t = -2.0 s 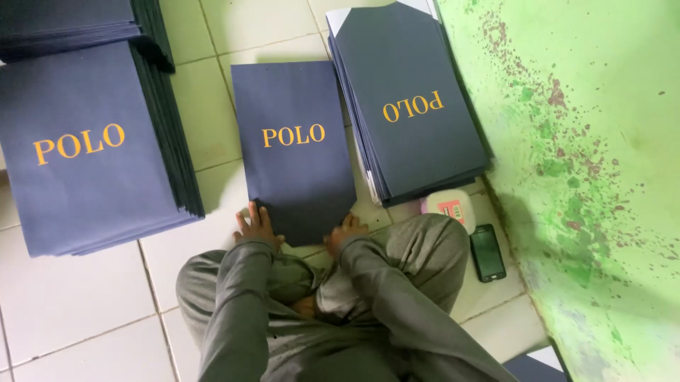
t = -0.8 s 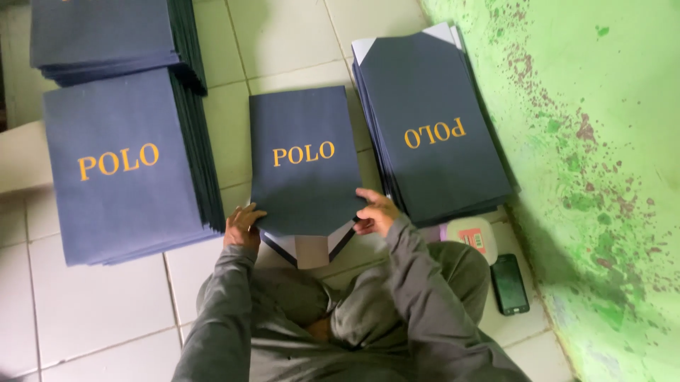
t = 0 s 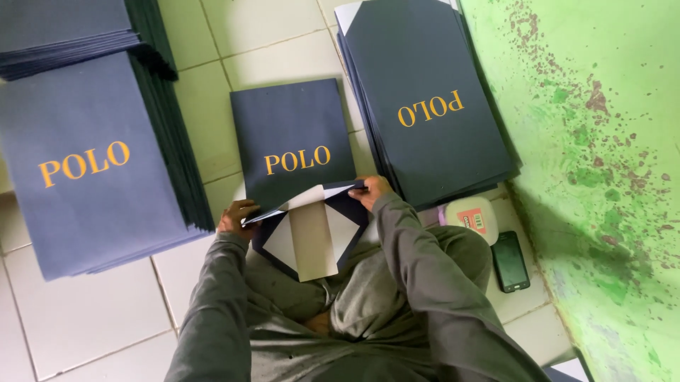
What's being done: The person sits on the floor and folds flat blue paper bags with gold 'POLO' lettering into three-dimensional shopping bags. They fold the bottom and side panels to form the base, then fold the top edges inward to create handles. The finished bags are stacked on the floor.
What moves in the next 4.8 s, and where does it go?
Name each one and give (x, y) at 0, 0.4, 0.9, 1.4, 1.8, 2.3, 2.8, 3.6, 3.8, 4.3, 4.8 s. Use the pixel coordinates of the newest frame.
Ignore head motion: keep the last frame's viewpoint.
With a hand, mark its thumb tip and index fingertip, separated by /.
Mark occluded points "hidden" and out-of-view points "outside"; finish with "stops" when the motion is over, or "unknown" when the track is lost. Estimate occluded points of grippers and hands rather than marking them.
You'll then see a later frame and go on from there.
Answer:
navy POLO paper bag: (299, 175) (288, 166) (288, 168) (285, 167) (283, 164) (281, 161) (278, 157) (276, 157) (275, 157) (275, 158) (273, 150)
left hand: (259, 223)/(259, 207) (261, 214)/(257, 209) (261, 216)/(250, 213) (257, 212)/(246, 210) (254, 206)/(245, 209) (259, 209)/(249, 211) (295, 218)/(280, 191) (286, 216)/(271, 192) (290, 216)/(275, 191) (287, 183)/(269, 157) (295, 184)/(264, 153)
right hand: (347, 193)/(351, 188) (349, 187)/(342, 177) (343, 182)/(347, 176) (342, 181)/(349, 177) (340, 178)/(353, 170) (338, 179)/(351, 173) (316, 204)/(324, 170) (312, 204)/(327, 175) (308, 185)/(316, 158) (299, 174)/(300, 142) (299, 175)/(304, 145)

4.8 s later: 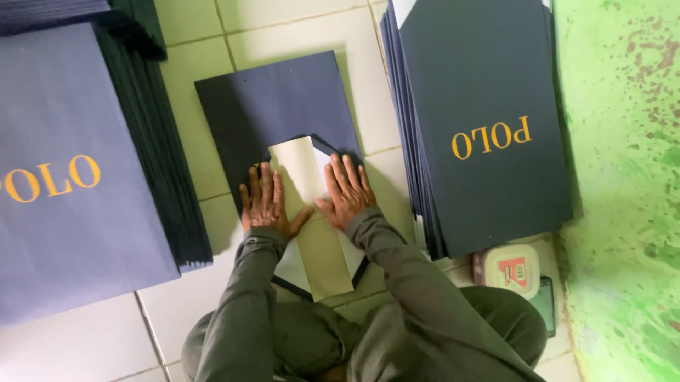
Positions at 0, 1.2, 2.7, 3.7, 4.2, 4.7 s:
navy POLO paper bag: (287, 170) (299, 194) (310, 197) (302, 189) (302, 190) (307, 181)
left hand: (311, 212)/(275, 172) (283, 244)/(259, 216) (287, 230)/(296, 221) (307, 252)/(268, 217) (312, 249)/(271, 216) (294, 240)/(300, 222)
right hand: (317, 203)/(326, 166) (343, 235)/(364, 195) (365, 215)/(350, 206) (343, 233)/(355, 198) (321, 278)/(325, 236) (358, 228)/(372, 195)

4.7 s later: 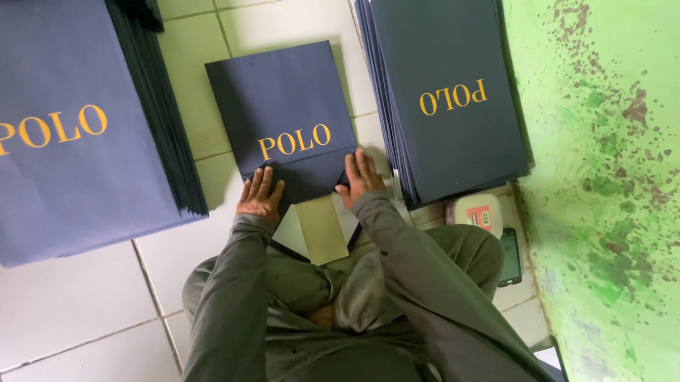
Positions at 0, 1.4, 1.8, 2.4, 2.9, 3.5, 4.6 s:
navy POLO paper bag: (290, 143) (274, 132) (268, 131) (266, 132) (265, 131) (264, 134) (272, 130)
left hand: (278, 199)/(284, 183) (278, 228)/(286, 199) (272, 229)/(284, 215) (279, 233)/(278, 218) (266, 216)/(288, 189) (278, 204)/(296, 180) (284, 206)/(303, 182)
right hand: (338, 188)/(349, 155) (366, 195)/(356, 181) (353, 190)/(354, 151) (344, 192)/(354, 187) (338, 181)/(354, 179) (300, 203)/(306, 175) (278, 253)/(259, 242)

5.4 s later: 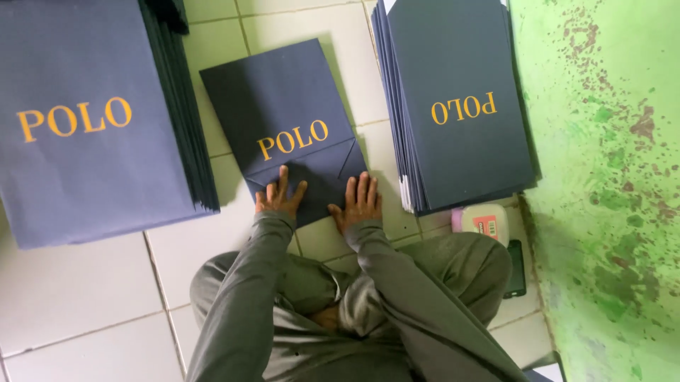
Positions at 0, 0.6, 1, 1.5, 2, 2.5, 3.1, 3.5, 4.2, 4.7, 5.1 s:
navy POLO paper bag: (287, 133) (291, 154) (292, 168) (289, 166) (295, 204) (143, 100) (91, 129) (92, 123) (82, 122) stops
left hand: (293, 206)/(304, 184) (298, 226)/(291, 199) (347, 242)/(319, 207) (269, 222)/(257, 218) (254, 248)/(230, 237) (84, 234)/(13, 223) (73, 217)/(33, 225) (81, 207)/(44, 205) (297, 242)/(288, 226) (399, 235)/(395, 224) (383, 243)/(377, 242)
right hand: (327, 207)/(352, 178) (342, 207)/(369, 184) (326, 224)/(348, 199) (355, 220)/(352, 213) (343, 239)/(353, 225) (261, 189)/(273, 169) (186, 180)/(203, 147) (176, 193)/(191, 148) (396, 182)/(409, 166) (418, 192)/(426, 181) (422, 180)/(422, 183)

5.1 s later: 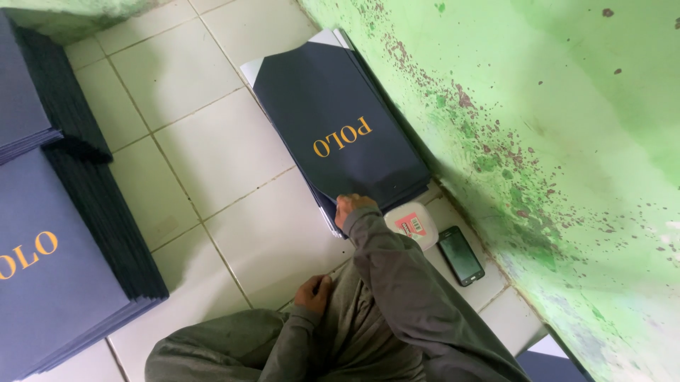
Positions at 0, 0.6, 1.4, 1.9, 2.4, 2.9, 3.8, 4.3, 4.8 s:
navy POLO paper bag: (338, 129) (278, 193) (209, 200) (181, 301) (157, 365) (170, 340) (180, 270) (184, 262) (167, 264)
left hand: (328, 275)/(328, 276) (251, 264)/(244, 247) (197, 294)/(177, 272) (19, 362)/outside outside outside outside/(53, 358) outside/(200, 325) outside/(129, 349)
right hand: (337, 206)/(342, 209) (333, 202)/(347, 184) (309, 230)/(315, 219) (253, 243)/(257, 192) outside/(144, 361) (159, 321)/(134, 297) (243, 195)/(217, 215) (181, 299)/(198, 282) (230, 318)/(257, 300)

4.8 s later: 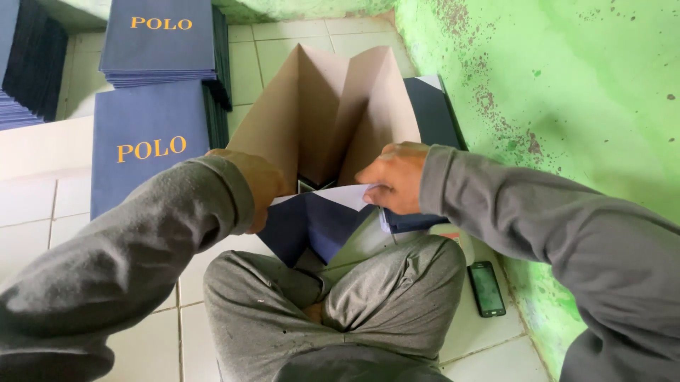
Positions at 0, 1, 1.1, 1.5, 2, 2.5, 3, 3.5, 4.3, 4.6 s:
navy POLO paper bag: (324, 159) (352, 163) (353, 163) (340, 163) (340, 157) (348, 157) (339, 149) (342, 141) (345, 149) (342, 156)
left hand: (259, 215)/(275, 206) (305, 255)/(314, 241) (300, 246)/(307, 235) (296, 218)/(294, 207) (306, 209)/(305, 198) (329, 152)/(315, 135) (331, 237)/(294, 219) (357, 241)/(346, 235) (366, 224)/(359, 235) (359, 238)/(353, 252)
right hand: (367, 199)/(387, 196) (408, 187)/(409, 190) (409, 187)/(402, 188) (377, 185)/(380, 174) (348, 207)/(358, 164) (344, 202)/(365, 166) (346, 194)/(366, 164) (353, 194)/(347, 153) (333, 218)/(352, 200) (337, 213)/(331, 213)

